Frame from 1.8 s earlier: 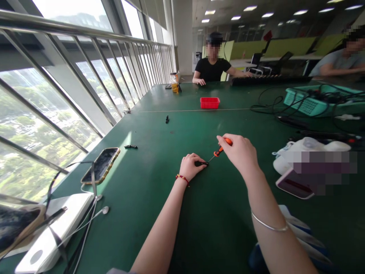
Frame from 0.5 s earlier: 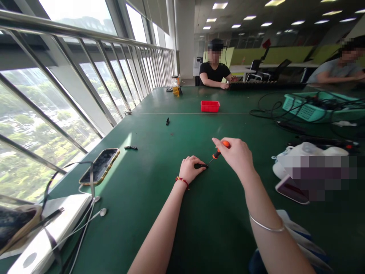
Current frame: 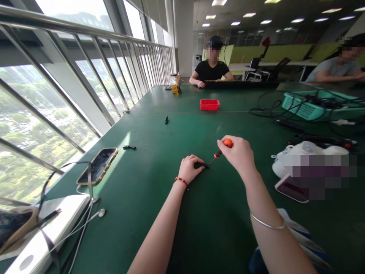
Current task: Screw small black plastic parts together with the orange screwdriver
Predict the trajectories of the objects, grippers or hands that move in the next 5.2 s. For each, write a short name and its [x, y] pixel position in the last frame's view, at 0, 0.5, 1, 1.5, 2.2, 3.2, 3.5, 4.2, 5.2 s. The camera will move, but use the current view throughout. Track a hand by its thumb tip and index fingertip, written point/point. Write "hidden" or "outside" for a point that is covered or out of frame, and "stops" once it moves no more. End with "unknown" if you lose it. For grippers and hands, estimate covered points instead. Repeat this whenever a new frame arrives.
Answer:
orange screwdriver: [220, 152] [214, 152] [213, 152] [213, 153] [214, 153] [212, 151] [213, 151] [215, 151] [211, 150]
right hand: [219, 141]/[222, 149] [213, 143]/[215, 150] [213, 143]/[215, 150] [212, 144]/[214, 150] [213, 143]/[215, 150] [208, 142]/[214, 147] [211, 145]/[216, 143] [214, 146]/[218, 138] [206, 144]/[212, 147]

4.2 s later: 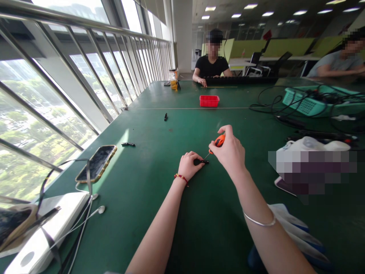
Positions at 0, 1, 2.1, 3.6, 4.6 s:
orange screwdriver: [214, 148] [211, 146] [210, 151] [209, 155] [209, 156]
right hand: [213, 142]/[218, 134] [206, 141]/[212, 143] [208, 151]/[210, 152] [209, 164]/[208, 163] [209, 165]/[208, 163]

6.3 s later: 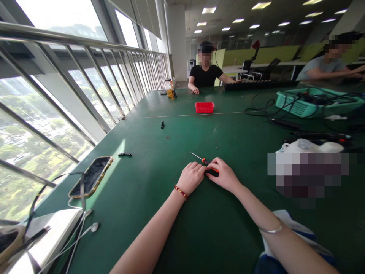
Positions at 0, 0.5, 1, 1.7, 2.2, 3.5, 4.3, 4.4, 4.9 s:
orange screwdriver: [206, 162] [207, 161] [206, 162] [206, 161] [219, 154] stops
small black plastic part: [205, 170] [206, 169] [206, 169] [204, 169] [204, 174] [154, 163] [132, 169] stops
left hand: [204, 171]/[206, 171] [205, 171]/[208, 168] [205, 170]/[208, 166] [204, 169]/[205, 168] [205, 178]/[205, 178] [158, 167]/[157, 166] [133, 168]/[130, 169] stops
right hand: [208, 173]/[208, 172] [208, 171]/[207, 169] [208, 168]/[207, 169] [208, 169]/[206, 167] [222, 163]/[216, 158] stops

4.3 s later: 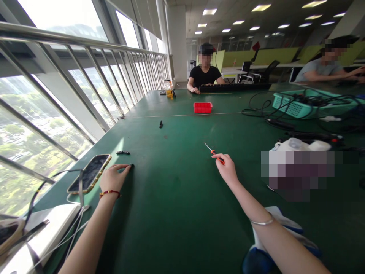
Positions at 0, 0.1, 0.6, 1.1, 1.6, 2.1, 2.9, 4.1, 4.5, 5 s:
orange screwdriver: [214, 154] [215, 154] [217, 154] [218, 154] [219, 148] [212, 145] [212, 147] stops
small black plastic part: [130, 167] [130, 167] [131, 167] [195, 163] stops
left hand: [131, 166]/[128, 167] [131, 165]/[128, 167] [129, 165]/[126, 166] [197, 164]/[197, 163] [200, 165]/[199, 164] [200, 162]/[199, 163] [197, 162]/[199, 165] [199, 167]/[199, 165] stops
right hand: [217, 160]/[212, 159] [217, 160]/[212, 159] [217, 161]/[213, 157] [217, 159]/[215, 154] [218, 148]/[218, 148] [211, 134]/[214, 143] [210, 137]/[213, 145] [208, 141]/[211, 143] [209, 140]/[211, 141] [209, 137]/[213, 145]

